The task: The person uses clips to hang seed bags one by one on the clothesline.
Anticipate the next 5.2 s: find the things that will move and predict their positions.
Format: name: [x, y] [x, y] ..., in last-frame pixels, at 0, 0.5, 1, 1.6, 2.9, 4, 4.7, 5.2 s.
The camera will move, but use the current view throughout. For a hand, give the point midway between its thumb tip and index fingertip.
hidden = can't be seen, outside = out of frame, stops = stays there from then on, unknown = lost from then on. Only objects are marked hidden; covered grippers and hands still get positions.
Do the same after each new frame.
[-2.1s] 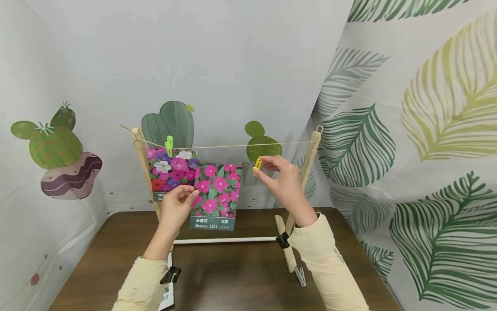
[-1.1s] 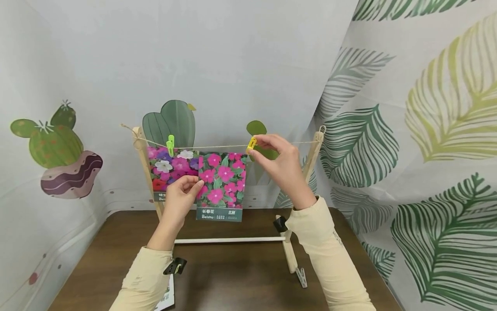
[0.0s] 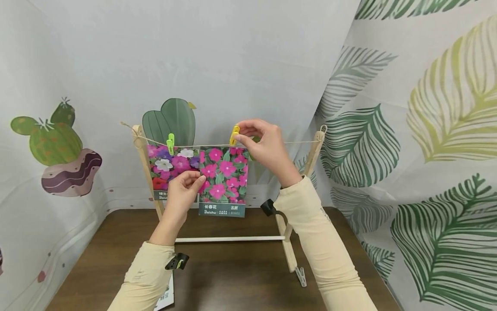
yellow clip: [235, 136] [230, 139] [229, 143] [230, 145] stops
left hand: [205, 177] [205, 177] [206, 175] [207, 175] [189, 175] [161, 213] [152, 235] unknown
right hand: [236, 132] [232, 135] [231, 139] [232, 140] [235, 142] [279, 184] [305, 204] [311, 223]

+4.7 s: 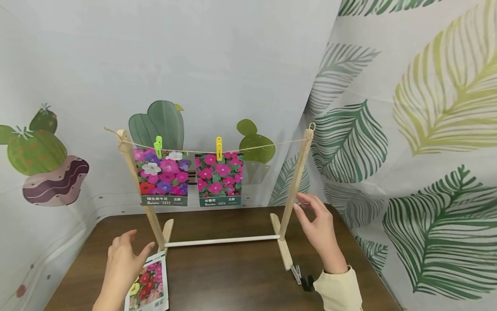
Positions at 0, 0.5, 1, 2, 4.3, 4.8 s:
white seed packet with multicolored flowers: [149, 283] [149, 283] [149, 283] [148, 283] [159, 276] [170, 265]
gray clip: [296, 274] [296, 274] [296, 274] [296, 274] [303, 262] [303, 251]
right hand: [297, 202] [304, 221] [306, 238] [299, 262] [303, 257] [303, 247]

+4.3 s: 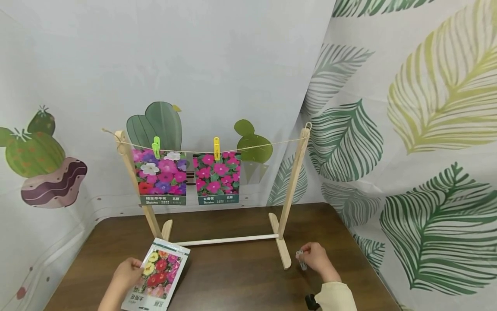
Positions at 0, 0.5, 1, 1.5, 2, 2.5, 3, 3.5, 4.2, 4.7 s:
white seed packet with multicolored flowers: [158, 276] [168, 265] [181, 253] [194, 242] [204, 231] [215, 221] [221, 215] [223, 217] [223, 223] [226, 221]
gray clip: [301, 259] [300, 249] [299, 240] [301, 231] [303, 220] [300, 212] [296, 204] stops
left hand: [142, 269] [153, 257] [165, 247] [176, 234] [186, 223] [195, 214] [203, 209] [204, 208] [209, 209] [210, 211]
right hand: [301, 256] [301, 246] [300, 237] [302, 227] [304, 216] [301, 208] [298, 198] [297, 198] stops

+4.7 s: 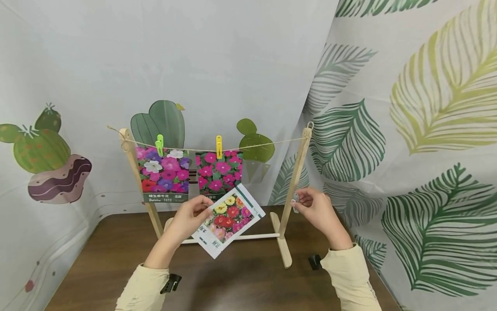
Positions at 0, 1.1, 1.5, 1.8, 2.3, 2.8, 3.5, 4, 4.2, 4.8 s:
white seed packet with multicolored flowers: [228, 219] [228, 218] [225, 218] [225, 219] [217, 218] [228, 210] [232, 207] [239, 201] [241, 199] [249, 193]
gray clip: [295, 202] [295, 192] [294, 190] [294, 190] [293, 190] [292, 188] [294, 186] [295, 181] [295, 178] [296, 166]
left hand: [212, 210] [215, 205] [213, 207] [214, 202] [212, 198] [218, 193] [219, 190] [221, 185] [223, 184] [229, 180]
right hand: [296, 199] [296, 191] [295, 189] [295, 190] [294, 190] [294, 188] [295, 185] [296, 182] [297, 179] [297, 167]

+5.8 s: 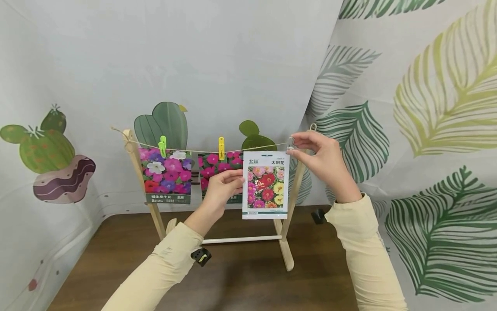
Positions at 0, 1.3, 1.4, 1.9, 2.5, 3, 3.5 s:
gray clip: [290, 145] [278, 140] [277, 140] [276, 143] [275, 145] [276, 144] hidden
right hand: [292, 145] [280, 138] [280, 138] [279, 139] stops

